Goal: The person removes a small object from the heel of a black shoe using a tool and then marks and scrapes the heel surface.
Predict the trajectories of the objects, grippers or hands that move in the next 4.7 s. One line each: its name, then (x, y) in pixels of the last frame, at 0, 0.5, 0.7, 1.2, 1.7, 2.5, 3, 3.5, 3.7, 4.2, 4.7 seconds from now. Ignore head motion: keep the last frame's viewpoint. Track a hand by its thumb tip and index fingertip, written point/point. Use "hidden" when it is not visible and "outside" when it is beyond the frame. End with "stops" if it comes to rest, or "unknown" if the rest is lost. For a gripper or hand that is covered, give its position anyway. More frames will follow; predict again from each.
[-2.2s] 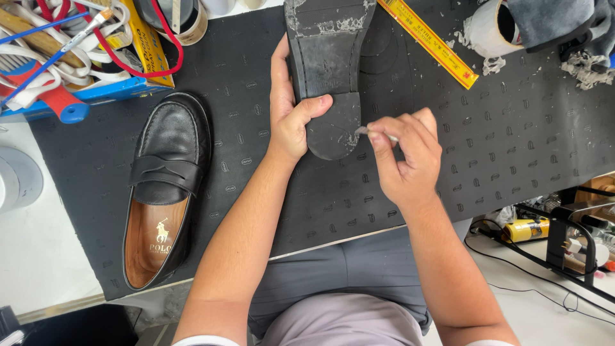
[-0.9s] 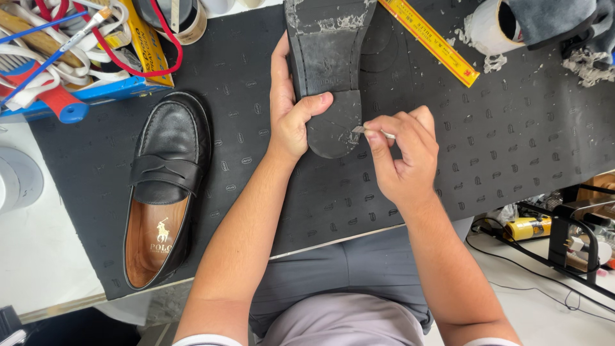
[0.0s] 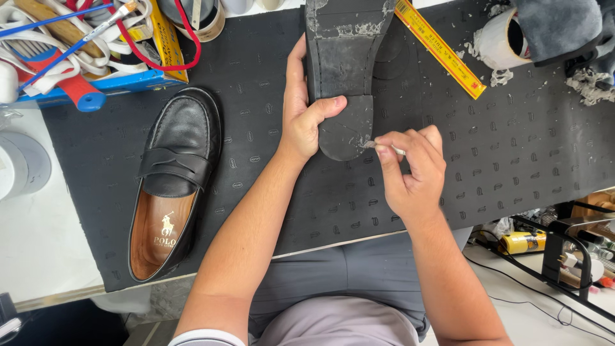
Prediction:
small blade tool with white handle: (386, 148) (382, 139) (385, 141) (383, 140) (382, 149) (387, 138) (386, 126) (387, 146) (386, 145) (383, 151) (384, 144)
right hand: (376, 143)/(379, 141) (373, 134)/(375, 134) (373, 139)/(373, 134) (375, 137)/(372, 132) (371, 145)/(368, 141) (377, 136)/(386, 128) (381, 121)/(387, 118) (380, 142)/(382, 141) (379, 140)/(387, 143) (371, 149)/(377, 148) (375, 141)/(382, 141)

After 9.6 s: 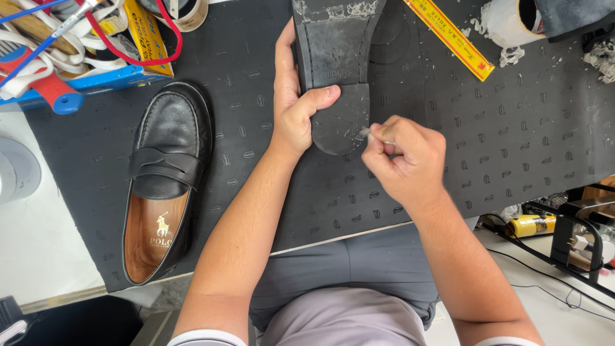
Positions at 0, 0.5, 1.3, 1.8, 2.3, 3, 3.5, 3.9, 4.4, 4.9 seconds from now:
small blade tool with white handle: (380, 137) (384, 137) (380, 145) (385, 148) (380, 150) stops
right hand: (371, 134)/(382, 139) (375, 132)/(388, 142) (370, 141)/(375, 142) (376, 144)/(380, 142) (366, 150)/(374, 145) (372, 146)/(374, 142) (370, 146)/(374, 144) (367, 149)/(365, 140) (372, 142)/(374, 135) (366, 149)/(370, 139)

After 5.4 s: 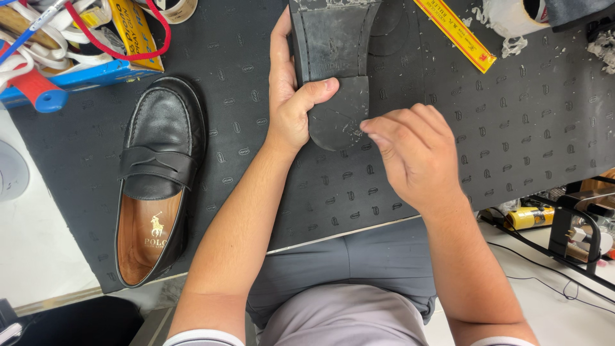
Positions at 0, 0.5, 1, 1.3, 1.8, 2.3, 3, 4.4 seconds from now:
right hand: (367, 131)/(369, 126) (365, 141)/(368, 134) (367, 136)/(370, 129) (368, 142)/(383, 138) (368, 141)/(376, 136) (380, 132)/(384, 127) (370, 136)/(375, 135) (377, 125)/(383, 126)

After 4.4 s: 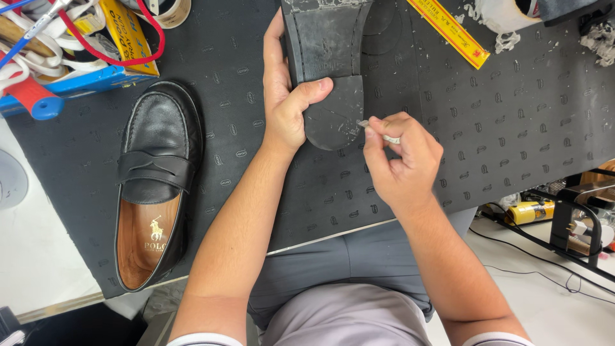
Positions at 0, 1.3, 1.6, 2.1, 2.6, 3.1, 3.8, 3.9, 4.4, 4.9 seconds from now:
right hand: (372, 127)/(377, 127) (369, 132)/(377, 137) (374, 128)/(380, 133) (371, 131)/(379, 135) (364, 137)/(370, 139) (370, 134)/(375, 138) (369, 132)/(374, 136) (362, 138)/(371, 143) (369, 134)/(375, 137) (368, 135)/(374, 136)

